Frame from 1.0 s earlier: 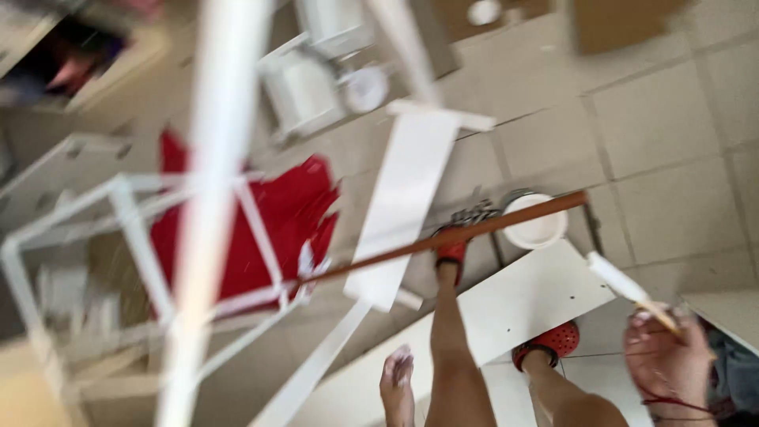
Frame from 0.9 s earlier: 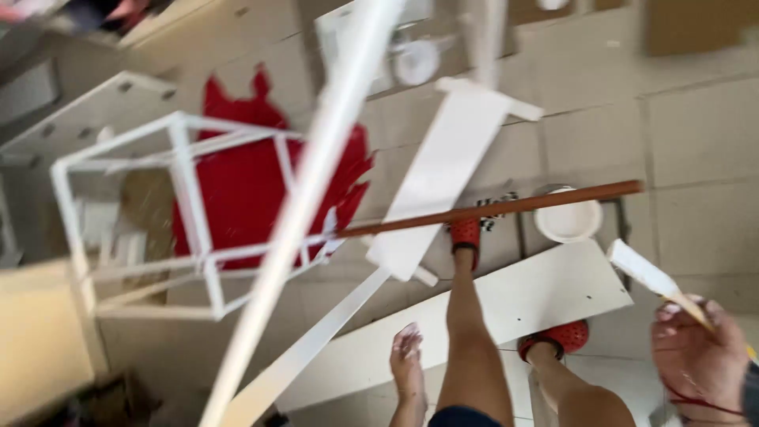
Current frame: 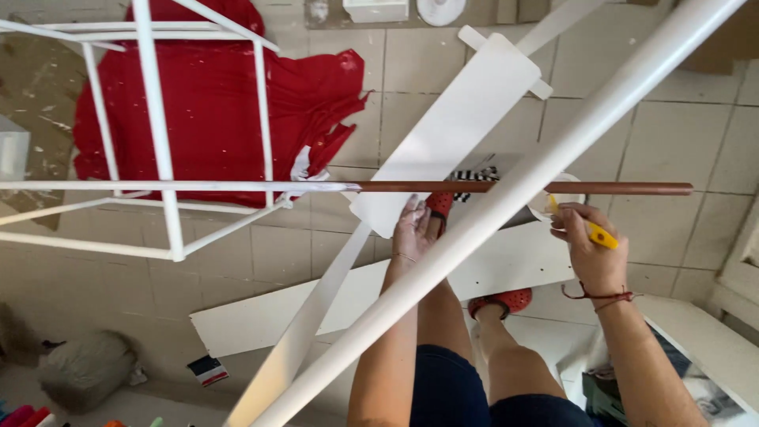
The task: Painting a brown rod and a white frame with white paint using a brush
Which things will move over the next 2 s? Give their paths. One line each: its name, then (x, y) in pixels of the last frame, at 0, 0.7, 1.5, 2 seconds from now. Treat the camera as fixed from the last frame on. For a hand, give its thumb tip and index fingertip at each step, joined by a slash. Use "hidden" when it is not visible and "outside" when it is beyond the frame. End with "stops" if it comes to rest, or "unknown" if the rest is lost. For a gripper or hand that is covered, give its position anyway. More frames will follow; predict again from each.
yellow-handled paintbrush: (581, 223) (532, 224) (592, 214) (687, 216)
left hand: (422, 212)/(414, 197) (420, 190)/(417, 189) (421, 192)/(418, 189) (418, 198)/(417, 190)
right hand: (571, 210)/(567, 208) (528, 213)/(526, 207) (590, 221)/(584, 206) (680, 219)/(682, 216)

